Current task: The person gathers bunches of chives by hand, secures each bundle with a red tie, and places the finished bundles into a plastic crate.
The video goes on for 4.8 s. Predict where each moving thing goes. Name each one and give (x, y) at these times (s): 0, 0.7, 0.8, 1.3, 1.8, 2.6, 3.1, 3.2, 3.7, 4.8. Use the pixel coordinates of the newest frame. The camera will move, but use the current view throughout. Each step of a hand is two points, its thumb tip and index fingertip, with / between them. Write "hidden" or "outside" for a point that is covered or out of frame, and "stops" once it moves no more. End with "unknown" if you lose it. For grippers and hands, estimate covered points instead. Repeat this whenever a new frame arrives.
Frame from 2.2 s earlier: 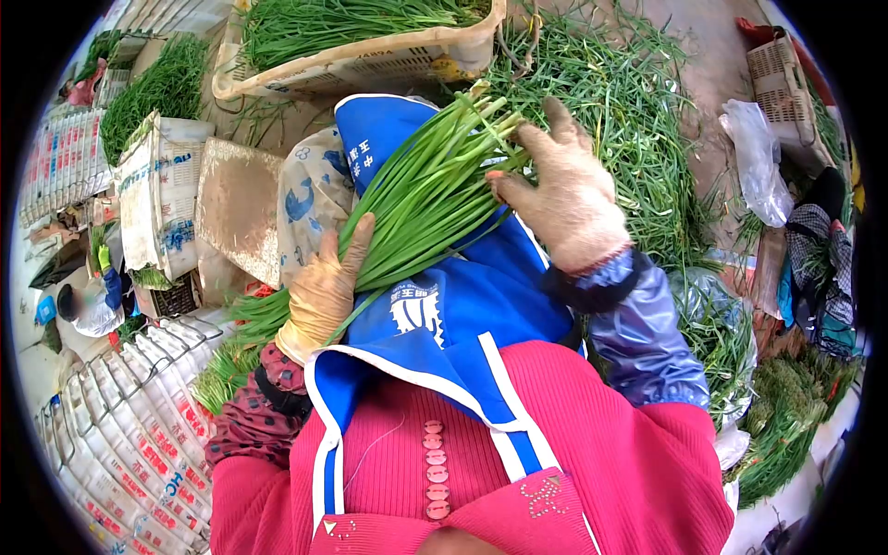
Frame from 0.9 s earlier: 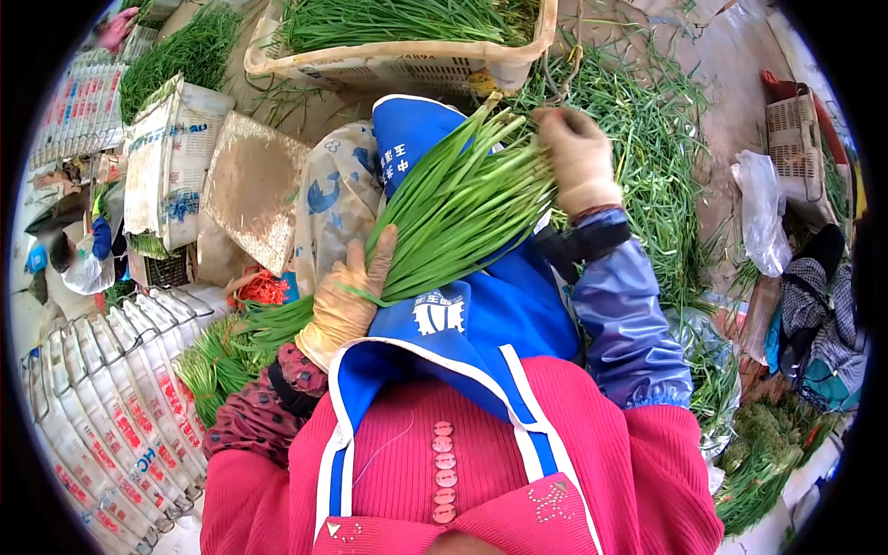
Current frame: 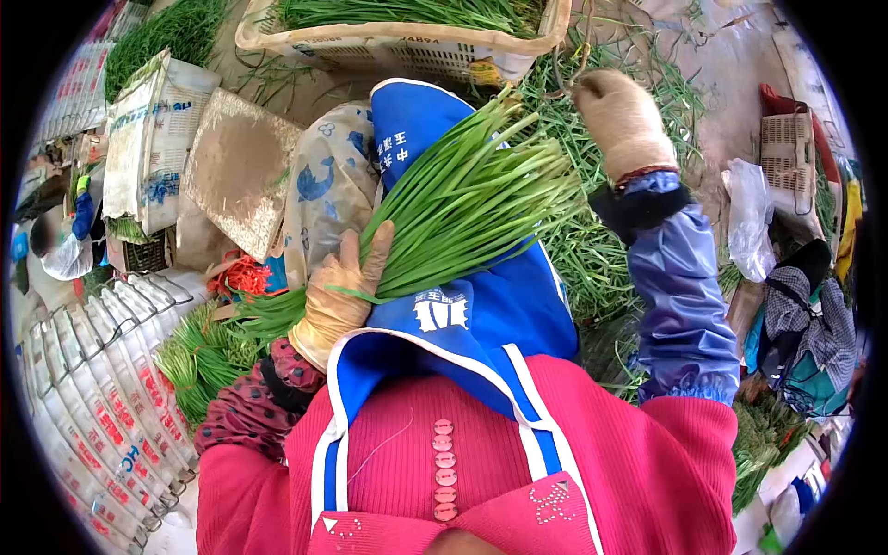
bunch of green chives: (447, 215) (446, 209) (444, 211) (444, 214) (446, 214) (442, 200) (490, 189) (491, 192) (594, 1) (241, 286)
left hand: (350, 273)/(387, 223) (352, 271)/(386, 221) (352, 270)/(386, 219) (355, 270)/(386, 222) (361, 269)/(385, 224) (369, 270)/(378, 205) (388, 270)/(410, 210) (388, 266)/(415, 209) (350, 237)/(334, 144) (103, 270)/outside
right hand: (575, 90)/(581, 85) (561, 139)/(551, 126) (550, 145)/(545, 131) (523, 157)/(518, 140) (600, 92)/(610, 90) (576, 236)/(561, 184) (606, 186)/(559, 79) (623, 182)/(568, 63) unknown

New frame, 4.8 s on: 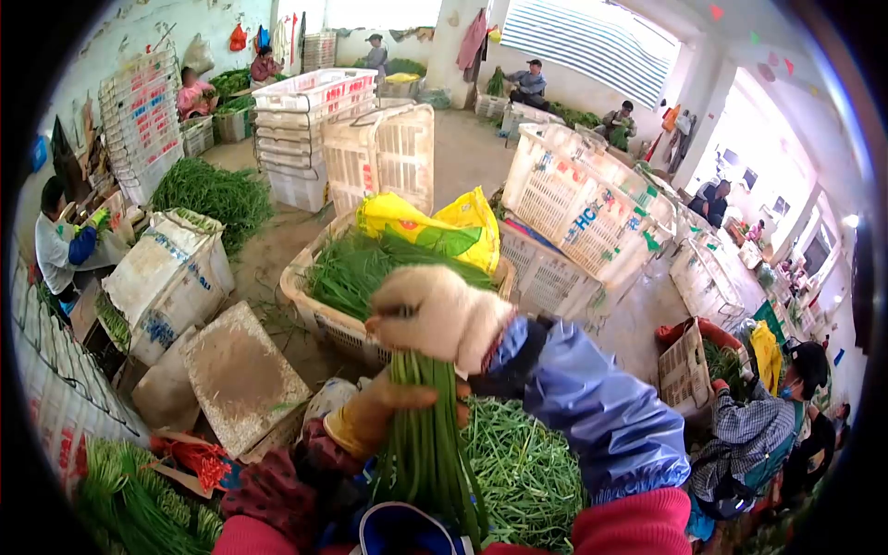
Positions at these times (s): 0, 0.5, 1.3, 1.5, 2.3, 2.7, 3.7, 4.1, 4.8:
bunch of green chives: (423, 416) (341, 332) (347, 344) (378, 350) (305, 378) (323, 381) (288, 359) (274, 378) (326, 378)
red tie: hidden hidden hidden hidden hidden (211, 497) (228, 366) (235, 340) (235, 340)
left hand: (430, 395)/(459, 372) (303, 277)/(314, 261) (210, 403)/(209, 399) (195, 479)/(188, 478) (206, 501)/(206, 500) (198, 501)/(200, 501) (225, 395)/(213, 383) (243, 413)/(226, 398) (246, 372)/(231, 354)
right hand: (388, 326)/(372, 293) (479, 415)/(472, 377) (349, 386)/(327, 344) (372, 391)/(357, 353) (300, 384)/(284, 364) (311, 377)/(289, 364) (287, 348)/(270, 328) (247, 364)/(240, 353) (450, 341)/(462, 323)

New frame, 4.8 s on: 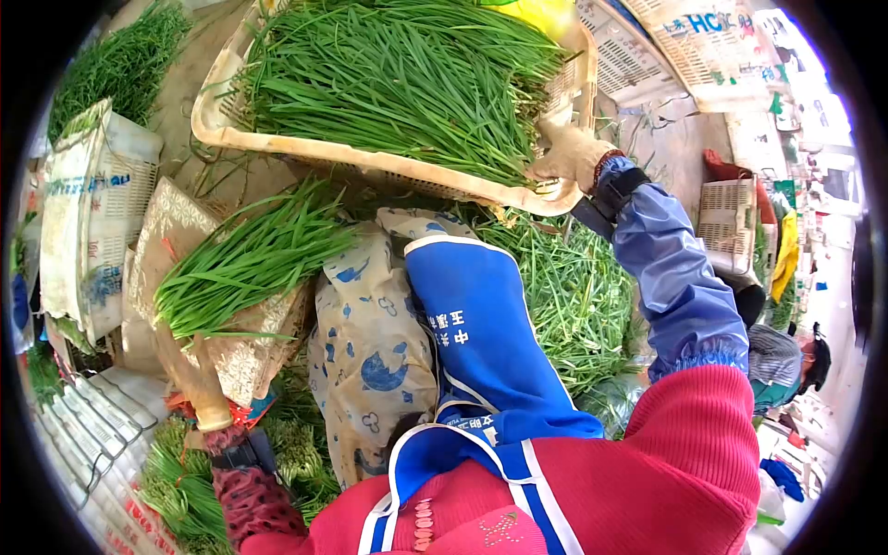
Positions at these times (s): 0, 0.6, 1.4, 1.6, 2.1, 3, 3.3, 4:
bunch of green chives: hidden (453, 112) (473, 103) (482, 109) (492, 125) (444, 70) (484, 78) (780, 334)
left hand: (199, 328)/(168, 316) (457, 177)/(506, 135) (436, 173)/(489, 119) (436, 171)/(488, 127) (458, 130)/(487, 87) (431, 116)/(444, 79) (377, 141)/(373, 56) (643, 480)/(657, 414)
right hand: (526, 171)/(539, 131) (523, 190)/(533, 181) (516, 115)/(514, 116) (521, 104)/(514, 112) (652, 181)/(671, 166) (423, 44)/(428, 11) (558, 10)/(550, 18) (828, 319)/(833, 308)

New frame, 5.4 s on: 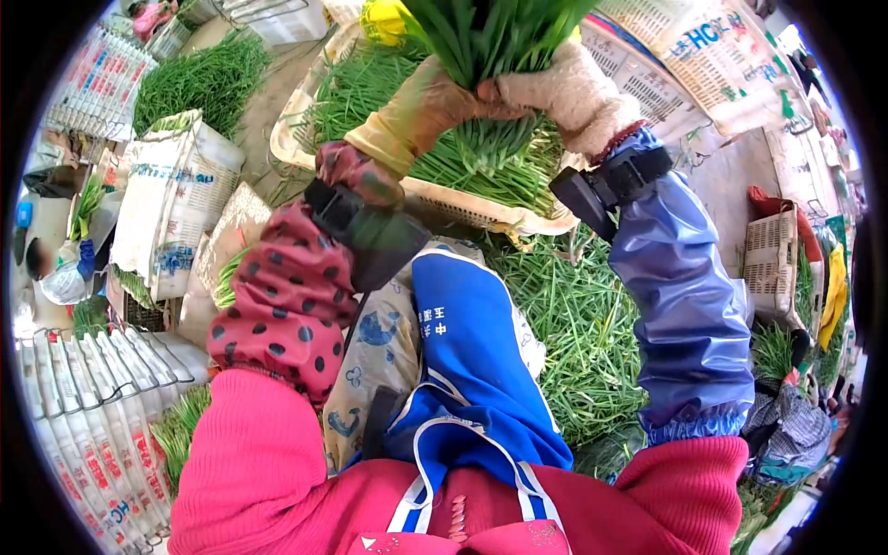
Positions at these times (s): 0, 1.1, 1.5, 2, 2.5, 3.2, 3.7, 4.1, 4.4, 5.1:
bunch of green chives: (493, 62) (501, 97) (494, 348) (502, 351) (590, 339) (527, 402) (492, 408) (498, 413) (509, 441) (511, 421)
left hand: (508, 85)/(517, 52) (367, 144)/(438, 128) (471, 279)/(550, 305) (518, 345)/(548, 343) (516, 409)/(526, 369) (455, 462)/(475, 425) (395, 410)/(431, 408) (431, 468)/(478, 424) (412, 455)/(481, 426) (405, 423)/(478, 417)
right hand: (494, 92)/(485, 53) (487, 48)/(485, 30) (493, 346)/(484, 315) (534, 467)/(529, 451) (653, 368)/(598, 300) (608, 296)/(601, 286) (692, 339)/(685, 330) (580, 397)/(589, 358) (639, 365)/(657, 343) (621, 319)/(610, 317)

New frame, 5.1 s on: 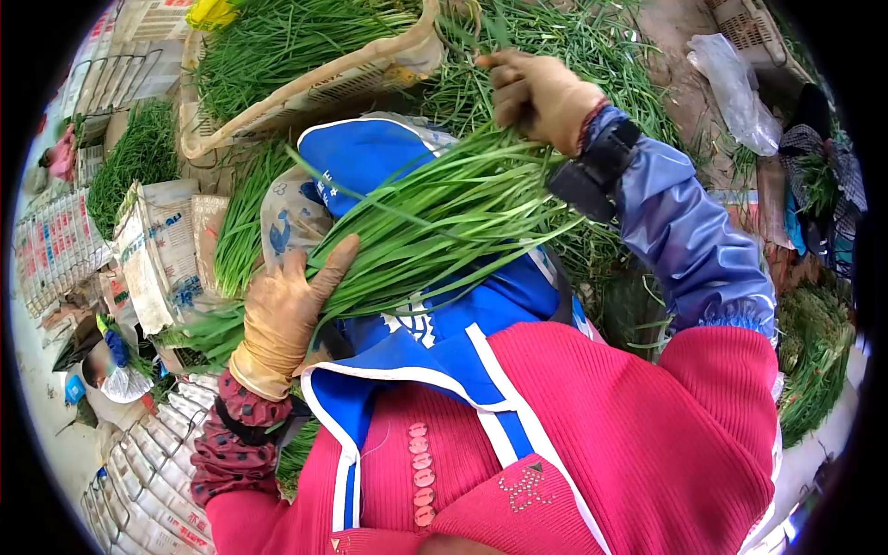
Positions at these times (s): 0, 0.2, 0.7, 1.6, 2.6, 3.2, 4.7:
bunch of green chives: (423, 229) (431, 219) (417, 203) (416, 216) (413, 214) (404, 190) (383, 172)
left hand: (307, 280)/(358, 235) (313, 285)/(359, 238) (314, 275)/(356, 226) (309, 268)/(369, 224) (317, 285)/(341, 237) (316, 284)/(325, 235) (322, 296)/(338, 273)
right hand: (496, 55)/(482, 61) (565, 30)/(549, 33) (512, 133)/(528, 78) (478, 143)/(504, 106) (573, 85)/(557, 74) (569, 34)/(548, 20) (508, 10)/outside

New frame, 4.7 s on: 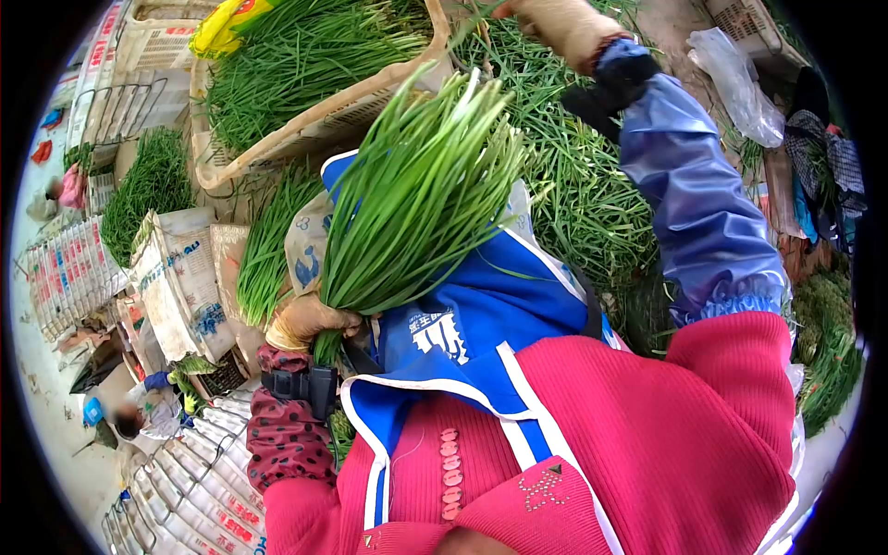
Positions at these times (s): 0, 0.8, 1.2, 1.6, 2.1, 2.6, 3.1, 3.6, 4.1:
bunch of green chives: (409, 201) (392, 195) (392, 195) (395, 196) (392, 192) (395, 198) (396, 201) (397, 190) (394, 181)
left hand: (357, 327)/(371, 303) (358, 316)/(372, 288) (357, 315)/(371, 289) (356, 314)/(368, 287) (356, 311)/(367, 283) (354, 312)/(367, 284) (357, 311)/(365, 286) (354, 306)/(358, 273) (344, 318)/(351, 268)
right hand: (518, 30)/(515, 16) (564, 63)/(558, 67) (477, 164)/(478, 158) (532, 136)/(535, 130) (450, 106)/(437, 76) (491, 148)/(465, 104) (512, 96)/(504, 80) (496, 192)/(493, 194) (499, 134)/(471, 81)

